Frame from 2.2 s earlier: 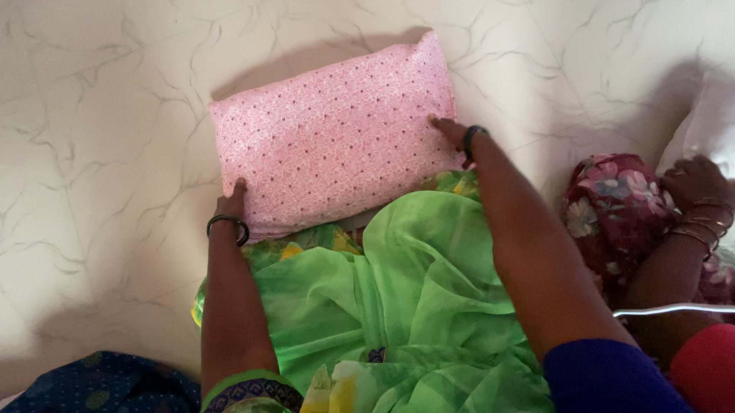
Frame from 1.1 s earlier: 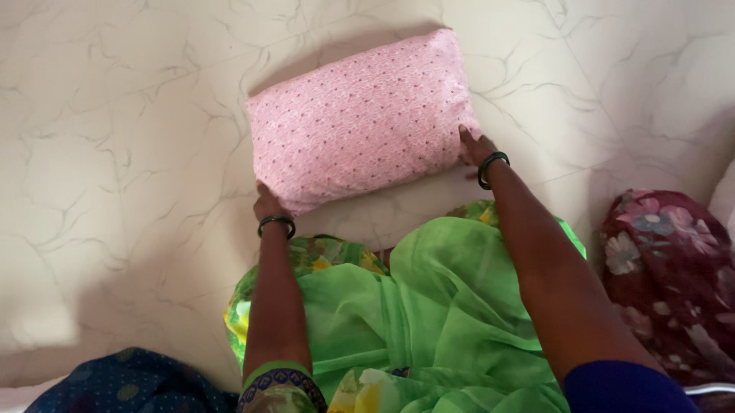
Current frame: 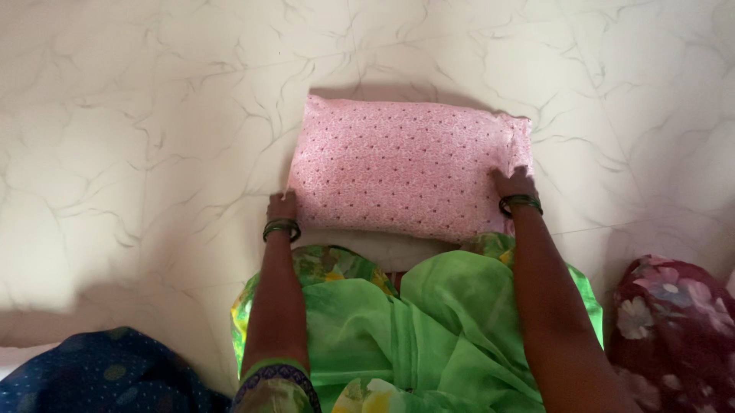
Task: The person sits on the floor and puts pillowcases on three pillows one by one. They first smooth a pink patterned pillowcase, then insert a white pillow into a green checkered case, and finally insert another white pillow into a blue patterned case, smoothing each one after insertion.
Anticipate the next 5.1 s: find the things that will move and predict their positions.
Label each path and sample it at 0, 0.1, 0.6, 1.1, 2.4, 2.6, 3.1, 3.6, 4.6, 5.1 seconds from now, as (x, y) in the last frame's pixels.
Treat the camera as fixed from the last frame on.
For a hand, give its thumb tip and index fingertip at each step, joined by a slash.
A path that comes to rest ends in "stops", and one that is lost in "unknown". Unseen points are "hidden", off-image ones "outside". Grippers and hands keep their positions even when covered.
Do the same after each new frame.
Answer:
pink patterned pillow: (408, 166) (409, 166) (401, 160) (401, 173) (409, 175) (402, 174) (414, 125) (395, 160) (398, 168) (398, 168)
left hand: (292, 186)/(284, 195) (292, 186)/(285, 203) (285, 165)/(280, 178) (304, 172)/(282, 162) (318, 191)/(289, 195) (307, 178)/(303, 206) (252, 167)/(254, 168) (354, 167)/(334, 142) (440, 234)/(429, 206) (592, 335)/(597, 300)
right hand: (489, 172)/(513, 176) (484, 177)/(512, 181) (486, 145)/(515, 136) (483, 155)/(505, 138) (474, 169)/(514, 178) (476, 164)/(501, 174) (527, 148)/(533, 128) (418, 161)/(436, 129) (401, 186)/(413, 158) (401, 189)/(415, 162)

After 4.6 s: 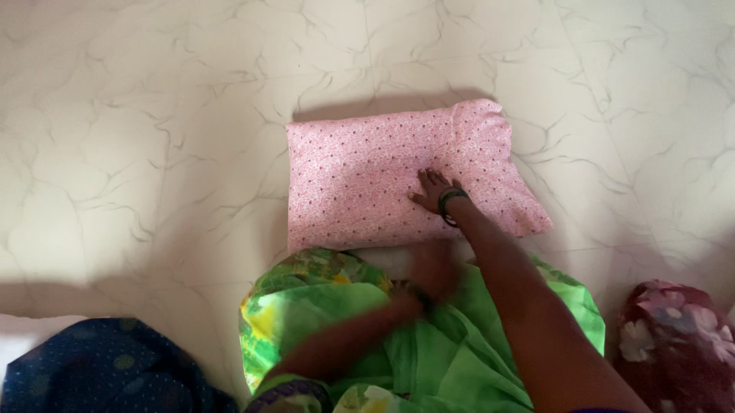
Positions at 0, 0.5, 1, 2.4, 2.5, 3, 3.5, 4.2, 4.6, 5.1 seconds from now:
pink patterned pillow: (405, 178) (405, 178) (409, 184) (436, 198) (447, 206) (449, 202) (450, 202) (426, 170) (424, 171) (430, 184)
left hand: (445, 245)/(436, 217) (591, 351)/(597, 317) (583, 269)/(564, 257) (345, 213)/(326, 197) (350, 214)/(321, 201) (361, 220)/(330, 209) (359, 219)/(327, 214) (335, 207)/(315, 211) (334, 206)/(308, 217) (297, 188)/(305, 173)
right hand: (409, 197)/(422, 171) (409, 200)/(423, 174) (420, 223)/(428, 182) (422, 244)/(418, 223) (421, 250)/(424, 244) (363, 187)/(380, 157) (499, 179)/(537, 183) (399, 220)/(398, 191) (485, 186)/(508, 177) (571, 158)/(573, 144)

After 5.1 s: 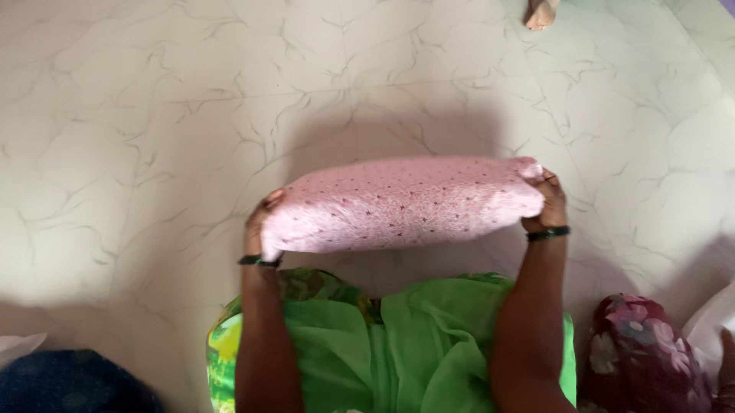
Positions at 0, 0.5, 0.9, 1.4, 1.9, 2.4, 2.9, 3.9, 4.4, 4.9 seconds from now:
pink patterned pillow: (402, 204) (390, 153) (382, 150) (383, 155) (397, 174) (429, 163) (587, 170) (637, 239) stops
white pillow: (16, 348) (16, 348) (16, 348) (16, 348) (16, 348) (16, 348) (16, 348) (121, 242) (193, 229) (357, 203)
left hand: (271, 207)/(279, 193) (310, 215)/(297, 202) (312, 228)/(297, 212) (304, 231)/(304, 228) (379, 280)/(381, 273) (332, 228)/(334, 223) (245, 225)/(216, 230) (244, 236)/(242, 246) (340, 223)/(336, 226) (461, 275)/(463, 272)
right hand: (532, 180)/(533, 167) (453, 192)/(473, 168) (433, 218)/(440, 192) (435, 210)/(433, 209) (400, 259)/(365, 228) (402, 237)/(392, 209) (500, 220)/(518, 189) (415, 255)/(418, 236) (408, 248)/(414, 232) (434, 213)/(454, 199)

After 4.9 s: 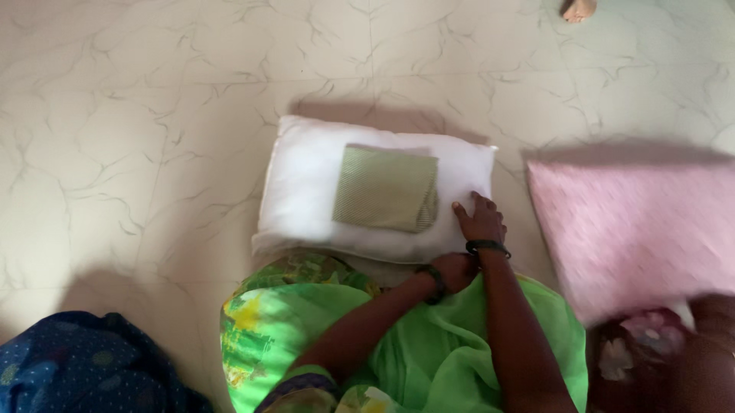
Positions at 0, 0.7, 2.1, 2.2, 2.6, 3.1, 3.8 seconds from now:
white pillow: (377, 189) (407, 190) (457, 193) stops
green checkered pillowcase: (387, 188) (387, 188) (400, 193) (398, 193) (456, 184) (442, 182) (425, 195)
left hand: (476, 270)/(478, 268) (327, 195)/(306, 190) (370, 205)/(370, 217) (370, 205)/(374, 213) (319, 183)/(327, 182) (436, 247)/(400, 192) (334, 195)/(331, 193)
right hand: (454, 205)/(475, 193) (471, 195)/(481, 190) (412, 229)/(411, 226) (419, 226)/(415, 224) (514, 184)/(512, 189) (442, 213)/(453, 179) (477, 206)/(483, 175)

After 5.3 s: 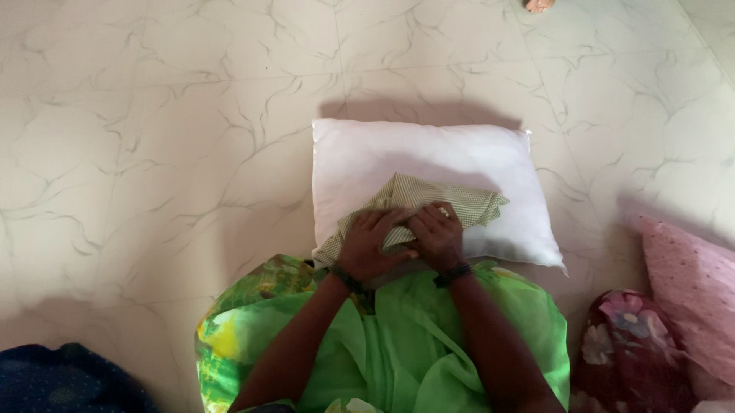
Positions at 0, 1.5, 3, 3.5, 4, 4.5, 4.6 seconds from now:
green checkered pillowcase: (413, 212) (396, 223) (396, 231) (324, 205) (259, 205) (210, 165) (195, 192)
left hand: (410, 255)/(405, 212) (322, 191)/(319, 194) (327, 217)/(329, 206) (208, 128)/(208, 122) (1, 160)/(26, 182) (154, 163)/(99, 153) (246, 182)/(210, 160)
right hand: (409, 228)/(416, 223) (485, 196)/(495, 200) (462, 173)/(463, 154) (434, 208)/(442, 192) (458, 173)/(452, 157) (346, 156)/(356, 119) (361, 210)/(362, 166)

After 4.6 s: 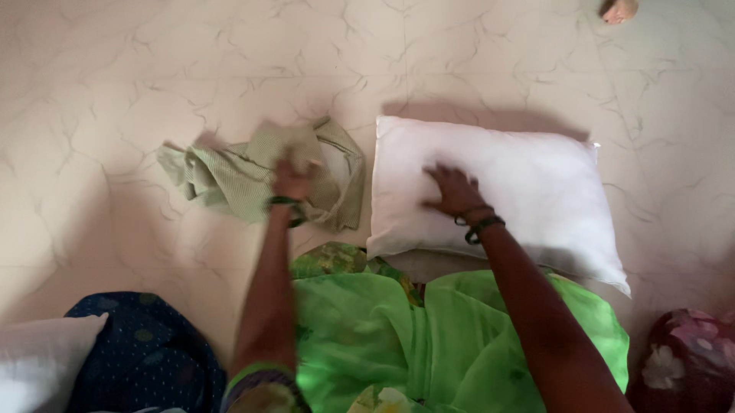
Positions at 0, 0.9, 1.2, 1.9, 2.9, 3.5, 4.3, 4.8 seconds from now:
white pillow: (494, 195) (552, 184) (560, 182) (560, 182) (560, 182) (560, 182) (559, 185) (579, 189)
green checkered pillowcase: (270, 174) (333, 192) (340, 192) (343, 223) (346, 190) (319, 153) (319, 160) (319, 161)
left hand: (315, 170)/(285, 148) (408, 224)/(403, 201) (318, 198)/(292, 196) (352, 223)/(337, 228) (232, 157)/(241, 163) (191, 171)/(194, 163) (382, 229)/(374, 207) (372, 229)/(364, 207)
right hand: (422, 206)/(427, 164) (467, 211)/(488, 171) (425, 276)/(426, 244) (423, 271)/(411, 268) (474, 189)/(467, 171) (381, 247)/(370, 238) (478, 205)/(484, 166) (554, 200)/(539, 182)

